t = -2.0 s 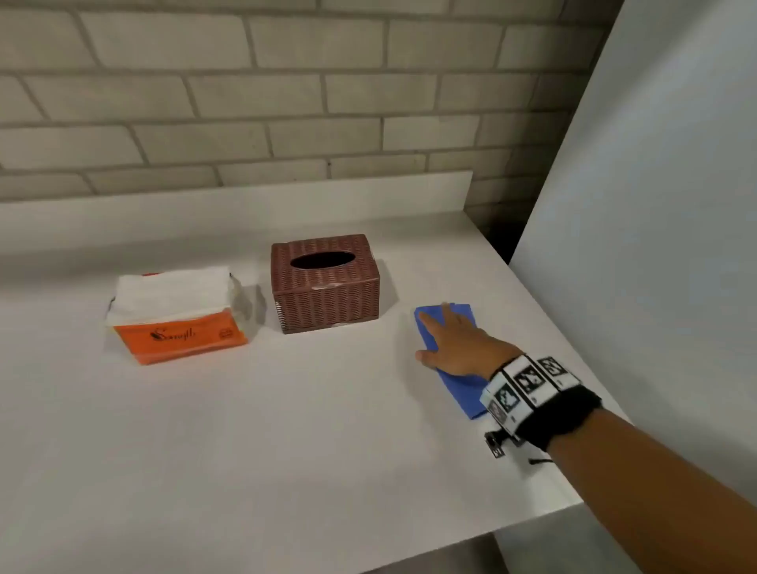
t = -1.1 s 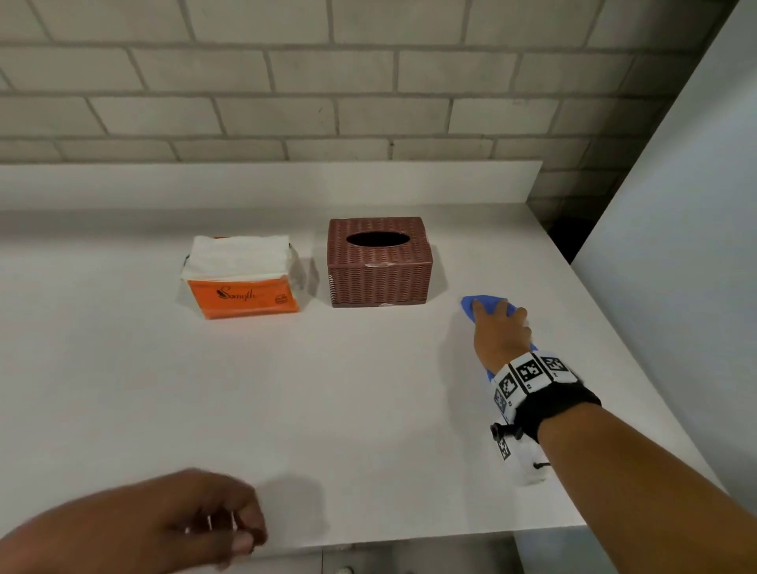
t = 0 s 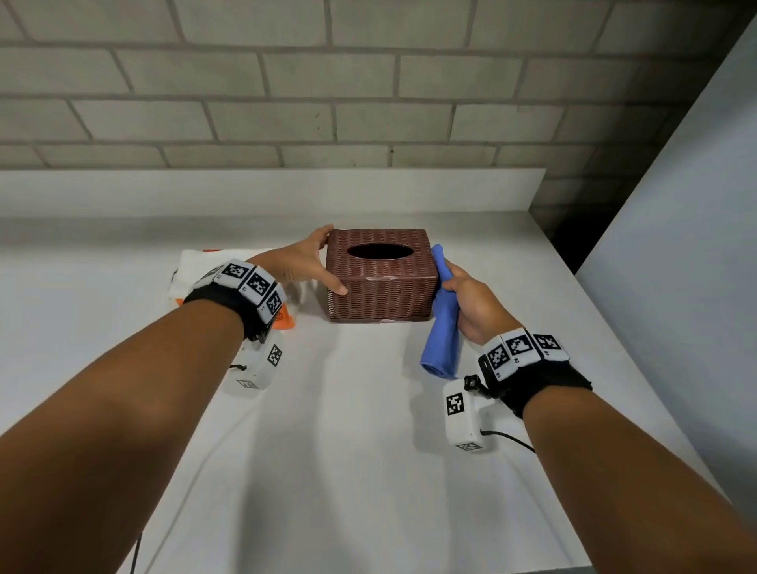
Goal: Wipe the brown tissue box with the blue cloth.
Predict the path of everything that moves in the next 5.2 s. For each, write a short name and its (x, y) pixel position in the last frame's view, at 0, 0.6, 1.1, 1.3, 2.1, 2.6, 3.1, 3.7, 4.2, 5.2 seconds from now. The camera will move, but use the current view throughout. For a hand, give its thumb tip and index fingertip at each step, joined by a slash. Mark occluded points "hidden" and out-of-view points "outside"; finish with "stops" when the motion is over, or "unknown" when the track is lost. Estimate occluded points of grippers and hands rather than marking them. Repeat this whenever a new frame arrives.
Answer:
blue cloth: (442, 324) (452, 294) (381, 259) (408, 279) (390, 262) (430, 292) (435, 299) (424, 277) (395, 286) (423, 288)
brown woven tissue box: (381, 276) (390, 270) (390, 275) (375, 277) (391, 275) (378, 270) (393, 269) (383, 259) (396, 278) (381, 275)
flat brown box lid: hidden (384, 306) (374, 311) (370, 313) (358, 312) (370, 307) (372, 309) (376, 311) (371, 325) (379, 315)
left hand: (347, 297)/(330, 230) (359, 233)/(371, 250) (355, 236)/(367, 252) (351, 237)/(364, 255) (356, 231)/(369, 255) (359, 233)/(354, 229) (395, 309)/(392, 221) (399, 304)/(373, 222) (389, 313)/(375, 233) (365, 243)/(368, 235)
right hand: (445, 281)/(431, 256) (458, 245)/(455, 211) (360, 251)/(373, 212) (399, 243)/(410, 208) (371, 247)/(382, 210) (438, 233)/(447, 212) (446, 240)/(435, 231) (415, 217)/(418, 187) (374, 226)/(381, 195) (419, 230)/(428, 209)

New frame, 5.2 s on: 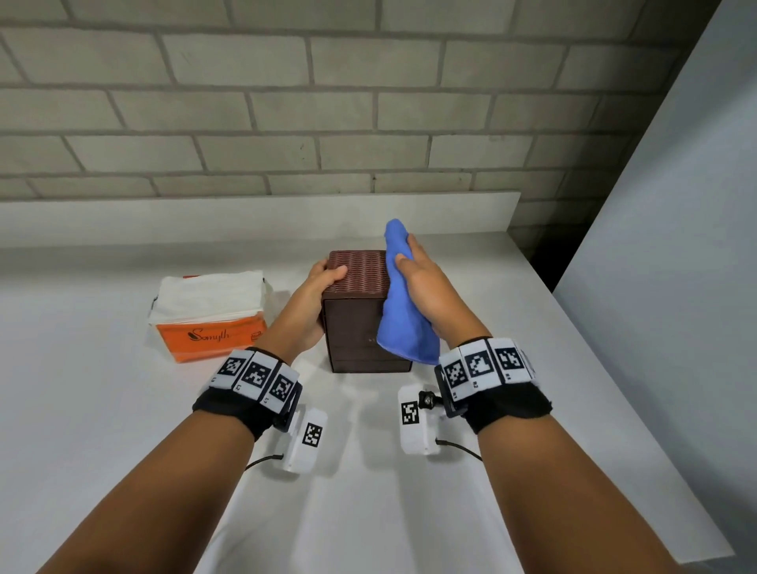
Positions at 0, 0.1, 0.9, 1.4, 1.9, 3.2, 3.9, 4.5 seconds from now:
blue cloth: (402, 308) (405, 310) (372, 328) (353, 348) (354, 345) (405, 330) (385, 327) (422, 336)
brown woven tissue box: (364, 296) (364, 296) (344, 307) (325, 320) (322, 322) (344, 300) (346, 314) (363, 324)
flat brown box lid: (361, 335) (358, 335) (330, 347) (306, 358) (310, 363) (337, 344) (341, 359) hidden
left hand: (345, 266)/(349, 258) (343, 268)/(348, 258) (353, 276)/(329, 263) (328, 276)/(345, 301) (308, 292)/(330, 301) (284, 285)/(321, 294) (329, 297)/(353, 300) (347, 342)/(321, 263)
right hand: (396, 252)/(405, 233) (409, 257)/(396, 263) (379, 265)/(388, 246) (362, 301)/(378, 275) (352, 303)/(373, 271) (409, 277)/(408, 261) (389, 275)/(399, 232) (414, 263)/(396, 287)

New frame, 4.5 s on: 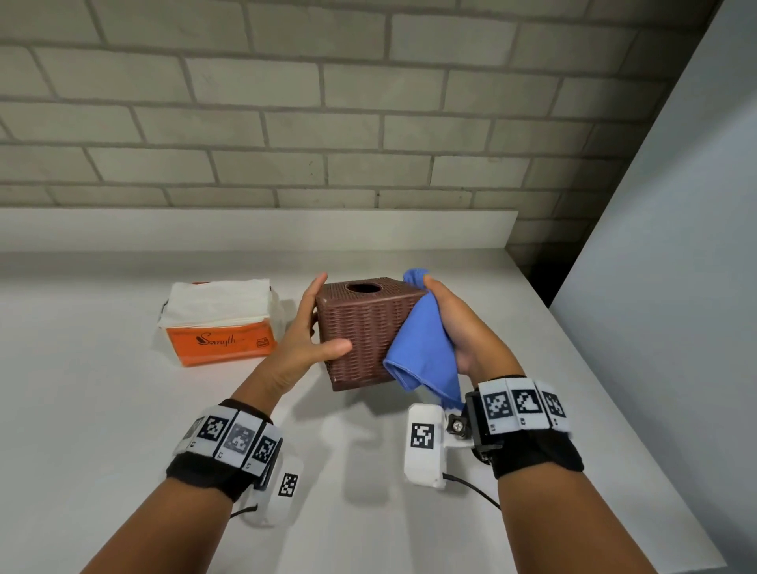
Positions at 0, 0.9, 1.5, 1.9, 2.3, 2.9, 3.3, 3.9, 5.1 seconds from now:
blue cloth: (423, 344) (442, 349) (452, 294) (391, 320) (396, 312) (403, 285) (420, 256) (438, 285) (349, 310)
brown woven tissue box: (368, 331) (373, 317) (378, 330) (361, 349) (362, 336) (359, 311) (376, 296) (364, 298) (391, 312)
left hand: (354, 346)/(328, 272) (304, 258)/(336, 298) (334, 274)/(349, 299) (331, 273)/(362, 302) (330, 273)/(358, 294) (315, 267)/(347, 274) (298, 252)/(353, 304) (322, 263)/(350, 285) (329, 276)/(364, 300)
right hand: (417, 274)/(400, 297) (421, 304)/(402, 304) (439, 239)/(426, 250) (350, 293)/(360, 254) (387, 271)/(403, 250) (416, 273)/(432, 275) (429, 249)/(421, 257) (434, 245)/(432, 221) (345, 308)/(349, 293)

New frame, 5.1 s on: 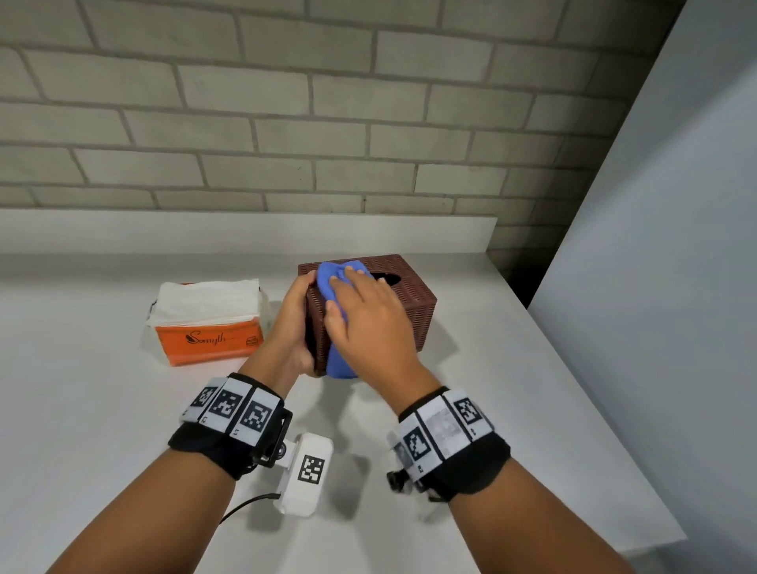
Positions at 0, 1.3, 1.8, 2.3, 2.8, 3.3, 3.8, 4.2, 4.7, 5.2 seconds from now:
blue cloth: (338, 305) (451, 298) (431, 290) (399, 328) (382, 332) (423, 318) (404, 310) (329, 328) (412, 311) (408, 314)
brown woven tissue box: (378, 308) (374, 297) (361, 298) (351, 327) (348, 339) (366, 314) (358, 319) (388, 322) (357, 330) (346, 312)
flat brown box lid: hidden hidden (360, 312) (351, 311) (346, 319) (373, 289) (356, 290) (406, 303) (356, 299) (341, 272)
left hand: (319, 273)/(353, 296) (351, 360)/(347, 229) (319, 260)/(321, 260) (319, 269)/(350, 297) (320, 281)/(352, 321) (347, 358)/(316, 267) (343, 359)/(309, 264) (359, 321)/(331, 285) (335, 365)/(322, 285) (306, 329)/(328, 299)
right hand: (335, 303)/(339, 290) (443, 277)/(430, 282) (430, 271)/(414, 281) (402, 292)/(411, 256) (386, 302)/(394, 271) (423, 289)/(413, 295) (415, 269)/(408, 263) (324, 290)/(325, 258) (411, 284)/(407, 293) unknown

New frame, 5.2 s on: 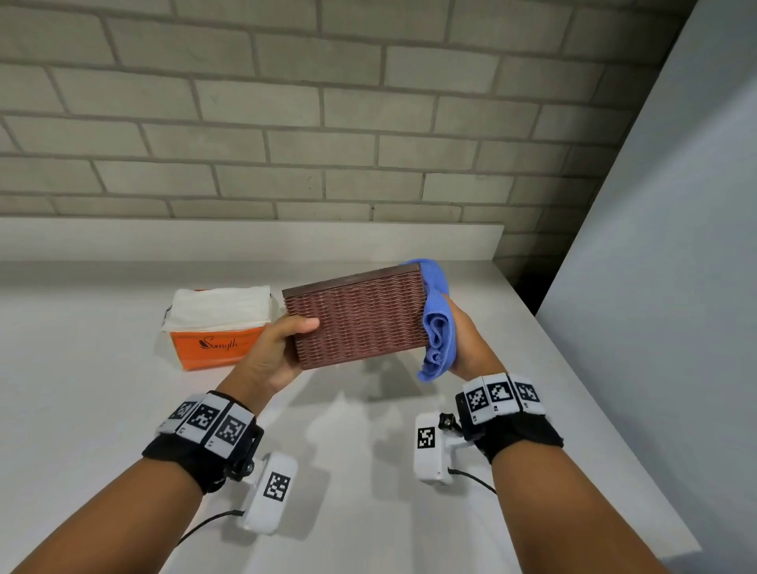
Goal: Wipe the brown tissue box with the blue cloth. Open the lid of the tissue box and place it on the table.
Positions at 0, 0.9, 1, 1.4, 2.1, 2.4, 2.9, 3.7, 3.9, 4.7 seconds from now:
blue cloth: (421, 320) (414, 325) (416, 324) (466, 344) (457, 340) (429, 351) stops
brown woven tissue box: (357, 318) (366, 314) (364, 317) (367, 342) (369, 340) (367, 334) (346, 325) (343, 324) (344, 324) (359, 320)
flat brown box lid: (352, 279) (370, 285) (366, 286) (367, 312) (366, 314) (366, 314) (335, 301) (334, 300) (334, 300) (359, 260)
left hand: (319, 335)/(339, 306) (370, 341)/(338, 299) (366, 342)/(334, 300) (350, 368)/(328, 305) (334, 379)/(326, 300) (331, 373)/(325, 297) (331, 358)/(327, 285) (341, 349)/(327, 280) (342, 351)/(324, 282) (323, 355)/(308, 285)

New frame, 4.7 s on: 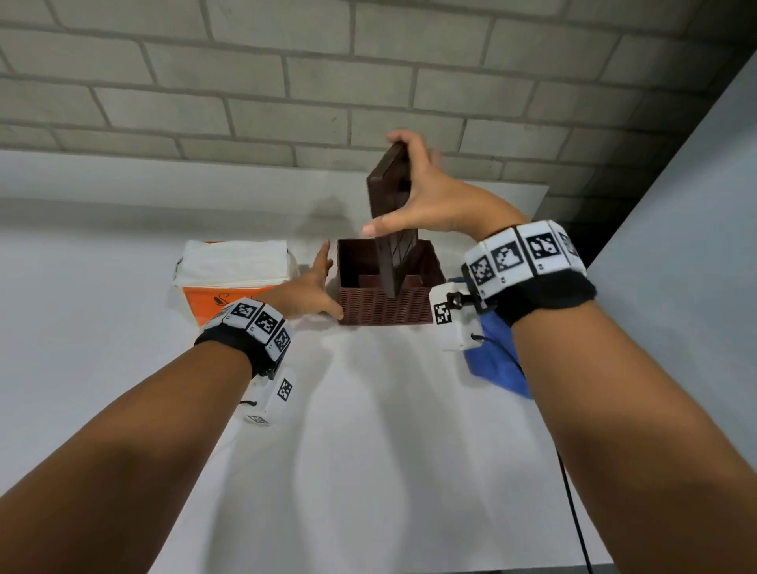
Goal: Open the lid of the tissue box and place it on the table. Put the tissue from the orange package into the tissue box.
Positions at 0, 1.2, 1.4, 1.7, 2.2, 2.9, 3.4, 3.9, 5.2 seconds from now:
flat brown box lid: (393, 219) hidden hidden hidden hidden (369, 386) stops
stack of white tissues: (234, 263) (234, 263) (234, 263) (234, 263) (234, 263) hidden hidden (219, 266) (221, 259)

